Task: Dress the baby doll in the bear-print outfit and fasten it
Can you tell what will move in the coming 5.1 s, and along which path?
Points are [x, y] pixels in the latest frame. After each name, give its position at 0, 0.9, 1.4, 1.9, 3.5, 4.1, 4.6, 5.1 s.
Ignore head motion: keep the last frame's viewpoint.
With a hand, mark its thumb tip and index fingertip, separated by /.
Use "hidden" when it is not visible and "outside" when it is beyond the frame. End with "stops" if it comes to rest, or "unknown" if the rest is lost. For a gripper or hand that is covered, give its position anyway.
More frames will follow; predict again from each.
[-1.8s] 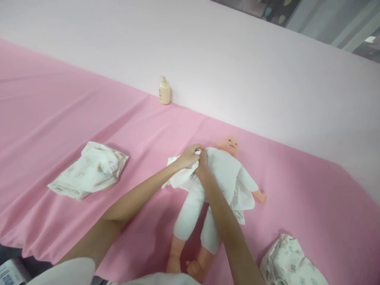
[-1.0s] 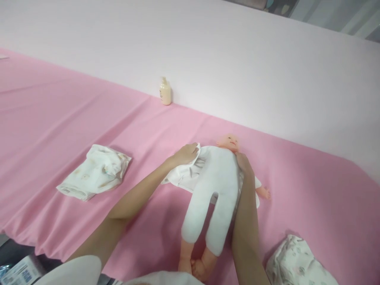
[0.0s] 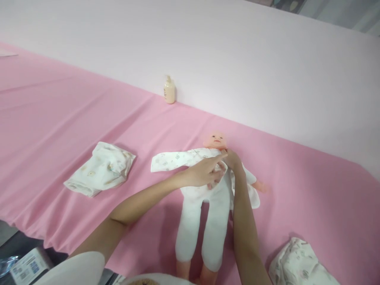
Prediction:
baby doll: [208, 188] [215, 192] [216, 189] [220, 192] [216, 191] stops
white bear-print baby shirt: [197, 165] [208, 169] [203, 165] [203, 166] [209, 172] [208, 172] [212, 174] [221, 178]
left hand: [226, 175]/[231, 161] [227, 180]/[227, 174] [241, 172]/[237, 167] [248, 165]/[240, 151] [231, 149]/[235, 142] [201, 162]/[209, 155] [200, 191]/[205, 180] [162, 156]/[160, 152]
right hand: [222, 151]/[220, 157] [257, 162]/[256, 165] [246, 156]/[245, 154] [237, 166]/[241, 167] [221, 166]/[211, 161] [212, 175]/[208, 155] [210, 195]/[203, 193] [276, 219]/[278, 214]

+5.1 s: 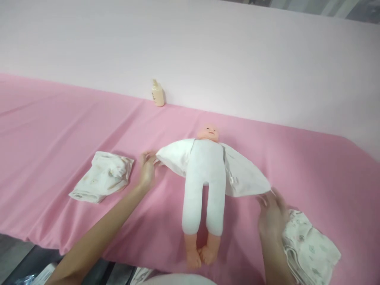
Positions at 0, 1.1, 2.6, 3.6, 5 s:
white bear-print baby shirt: [214, 165] [203, 149] stops
white bear-print baby pants: [310, 247] [304, 252] hidden [211, 218] [201, 198]
left hand: [158, 155]/[156, 152] [199, 234]/[199, 209] [231, 221]/[219, 135] [178, 147]/[183, 144] [207, 175]/[198, 166]
right hand: [267, 193]/[270, 189] [286, 249]/[293, 240] [224, 201]/[239, 147] [277, 171]/[266, 156] [215, 164]/[216, 168]

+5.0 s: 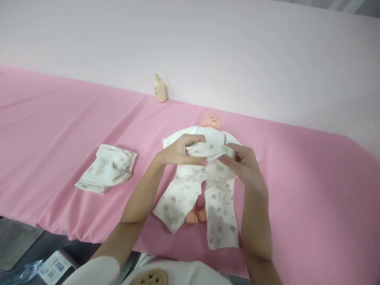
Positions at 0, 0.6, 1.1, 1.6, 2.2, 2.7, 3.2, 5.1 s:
white bear-print baby pants: [205, 182] [209, 184] [211, 179] [212, 175] [213, 170] [210, 177] [215, 169] [206, 175]
left hand: [210, 165]/[201, 157] [207, 165]/[206, 160] [206, 160]/[207, 155] [202, 150]/[202, 150] [206, 159]/[210, 156] [197, 180]/[206, 170] [202, 176]/[220, 152] unknown
right hand: [217, 155]/[218, 159] [208, 167]/[208, 159] [208, 159]/[208, 152] [209, 167]/[210, 148] [213, 151]/[208, 149] [229, 178]/[215, 172] [221, 181]/[209, 168] [207, 158]/[208, 145]

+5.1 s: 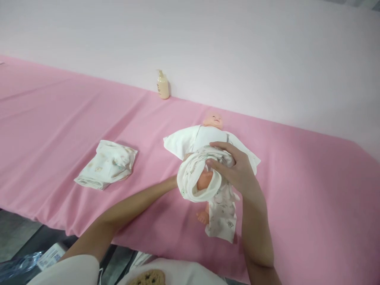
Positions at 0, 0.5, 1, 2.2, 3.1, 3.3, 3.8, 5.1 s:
white bear-print baby pants: [208, 178] [203, 181] [202, 183] [202, 189] [206, 189] [204, 186] [203, 182] [201, 185]
right hand: [209, 160]/[211, 146] [200, 180]/[195, 155] [189, 200]/[176, 187] [211, 160]/[205, 160] [208, 152]/[211, 157] [208, 160]/[208, 160] [211, 155]/[210, 159] [211, 181]/[204, 169]

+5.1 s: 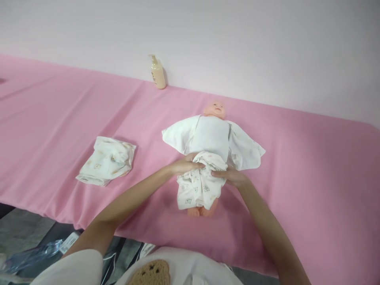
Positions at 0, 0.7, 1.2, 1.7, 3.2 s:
left hand: [207, 167]/[211, 160] [209, 166]/[212, 157] [204, 175]/[212, 160] [208, 165]/[213, 160] [208, 180]/[215, 162]
right hand: [212, 175]/[205, 162] [215, 182]/[204, 168] [217, 180]/[206, 168] [213, 173]/[207, 167] [216, 179]/[209, 168]

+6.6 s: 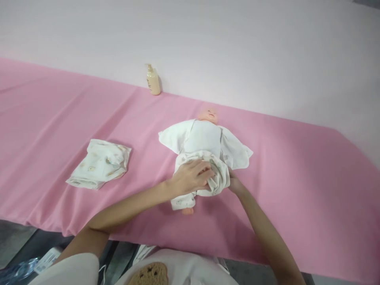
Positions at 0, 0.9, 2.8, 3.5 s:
left hand: [213, 181]/[210, 177] [214, 193]/[216, 190] [189, 144]/[187, 147] [191, 134]/[197, 141]
right hand: [220, 178]/[217, 178] [217, 175]/[217, 180] [224, 150]/[222, 156] [225, 144]/[222, 146]

